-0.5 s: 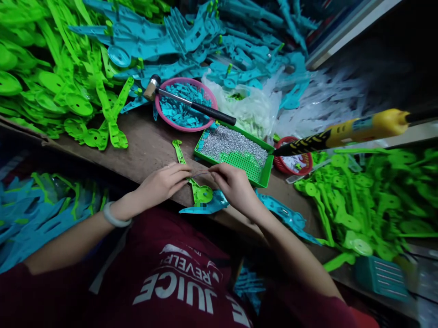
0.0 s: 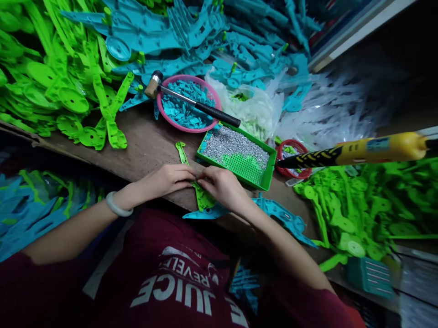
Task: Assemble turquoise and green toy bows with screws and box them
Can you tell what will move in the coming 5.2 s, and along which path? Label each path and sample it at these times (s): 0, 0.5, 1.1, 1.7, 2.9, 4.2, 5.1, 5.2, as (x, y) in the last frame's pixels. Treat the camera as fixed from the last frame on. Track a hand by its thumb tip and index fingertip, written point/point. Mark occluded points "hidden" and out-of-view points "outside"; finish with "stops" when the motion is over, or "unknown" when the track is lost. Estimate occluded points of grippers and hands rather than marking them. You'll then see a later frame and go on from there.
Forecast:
turquoise toy bow body: (258, 204) (258, 204) (258, 204) (258, 204) (258, 204) (258, 204) (261, 213) (261, 211)
left hand: (192, 184)/(199, 183) (193, 183)/(197, 184) (192, 184)/(196, 183) (193, 184)/(194, 183) (197, 199)/(198, 193) (210, 198)/(211, 196) (206, 203)/(211, 198) (210, 208)/(218, 202)
right hand: (198, 181)/(197, 183) (198, 181)/(199, 184) (198, 184)/(198, 186) (198, 185)/(197, 187) (216, 199)/(209, 200) (221, 200)/(217, 204) (218, 202)/(212, 205) (221, 202)/(213, 208)

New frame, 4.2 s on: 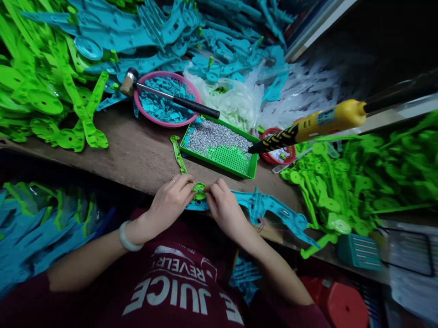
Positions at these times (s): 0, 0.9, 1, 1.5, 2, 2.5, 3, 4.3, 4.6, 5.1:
green plastic bow limb half: (183, 169) (180, 172) (180, 172) (181, 171) (180, 169) (179, 168) (175, 160) (178, 166) stops
turquoise toy bow body: (253, 202) (243, 199) (243, 197) (249, 201) stops
left hand: (195, 191)/(196, 189) (190, 195)/(196, 190) (194, 200)/(203, 194) (204, 202)/(199, 188) (197, 200)/(192, 182) (182, 177)/(189, 179) (178, 174)/(179, 173) (182, 175)/(182, 177) (183, 179)/(180, 182) (182, 178)/(185, 181)
right hand: (206, 191)/(203, 196) (204, 195)/(199, 198) (207, 194)/(200, 201) (221, 195)/(210, 197) (218, 194)/(209, 190) (217, 193)/(208, 189) (182, 185)/(184, 185) (209, 194)/(202, 192) (208, 189)/(205, 192) (204, 194)/(202, 199)

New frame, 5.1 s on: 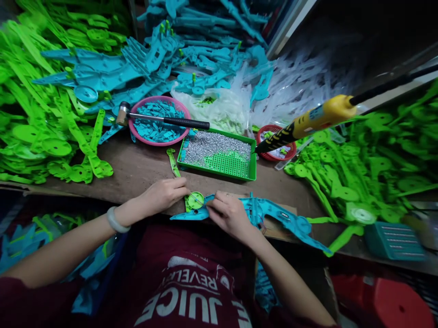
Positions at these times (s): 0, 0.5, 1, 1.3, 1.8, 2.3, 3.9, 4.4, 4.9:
turquoise toy bow body: (251, 208) (251, 208) (253, 205) (251, 204) (249, 206) (250, 204) (241, 208) stops
left hand: (184, 192)/(188, 195) (191, 198)/(187, 201) (203, 208)/(196, 201) (199, 204)/(202, 200) (196, 206)/(201, 203) (198, 208)/(205, 205) unknown
right hand: (208, 205)/(208, 210) (212, 201)/(212, 206) (211, 198)/(213, 202) (211, 199)/(212, 202) (214, 201)/(211, 206) (217, 200)/(212, 205) unknown

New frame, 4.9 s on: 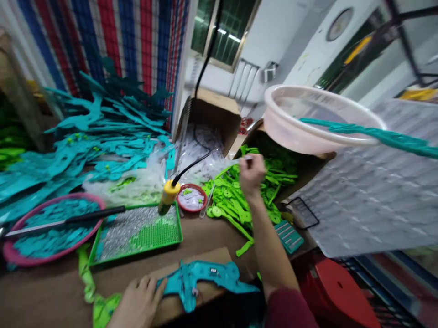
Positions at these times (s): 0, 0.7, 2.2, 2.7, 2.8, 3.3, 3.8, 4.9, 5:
clear plastic blade insert: (229, 166) (44, 327) (83, 315) stops
green plastic bow limb cover half: hidden hidden hidden outside outside outside (109, 294) (99, 315) (99, 317)
left hand: (146, 296)/(164, 279) outside/(60, 326) (37, 243)/(18, 263) outside outside outside outside outside outside
right hand: (242, 158)/(240, 160) outside/(105, 297) outside unknown

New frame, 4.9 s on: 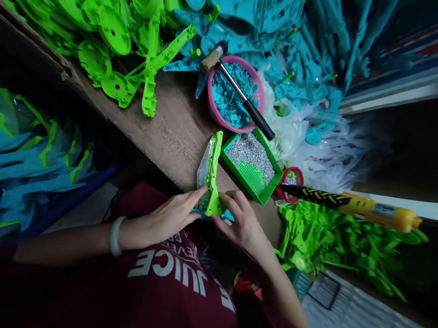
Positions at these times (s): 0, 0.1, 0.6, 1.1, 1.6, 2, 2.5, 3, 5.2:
green plastic bow limb cover half: (212, 178) (210, 178) (209, 174) (206, 178) (205, 187) (210, 170) (216, 169) (219, 181) (214, 169)
yellow electric screwdriver: (352, 204) (352, 204) (352, 204) (352, 204) (352, 204) (352, 204) (361, 184) (383, 198) (342, 183)
left hand: (199, 213)/(210, 187) (198, 213)/(209, 185) (200, 213)/(213, 199) (200, 222)/(212, 206) (200, 222)/(210, 206) (206, 208)/(217, 201) (218, 211)/(221, 204) (254, 192)/(254, 180) (207, 198)/(221, 197)
right hand: (213, 213)/(213, 195) (212, 213)/(213, 195) (208, 209)/(207, 196) (268, 158)/(247, 187) (204, 150)/(213, 173) (305, 202)/(262, 219) (345, 192)/(366, 184) (378, 195)/(366, 183) (315, 181)/(299, 171)

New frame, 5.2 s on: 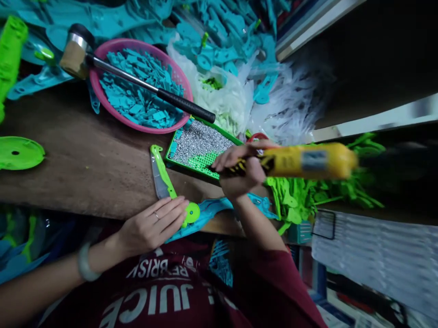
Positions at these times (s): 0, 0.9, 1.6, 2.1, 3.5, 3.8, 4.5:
yellow electric screwdriver: (284, 162) (288, 189) (318, 218) hidden (218, 211) (243, 213) (255, 147)
left hand: (172, 224)/(187, 215) (177, 231)/(186, 221) (178, 234)/(188, 226) (196, 191)/(199, 191) (183, 235)/(189, 227) (179, 234)/(189, 226) (182, 238)/(193, 223)
right hand: (254, 176)/(242, 163) (237, 187)/(247, 169) unknown

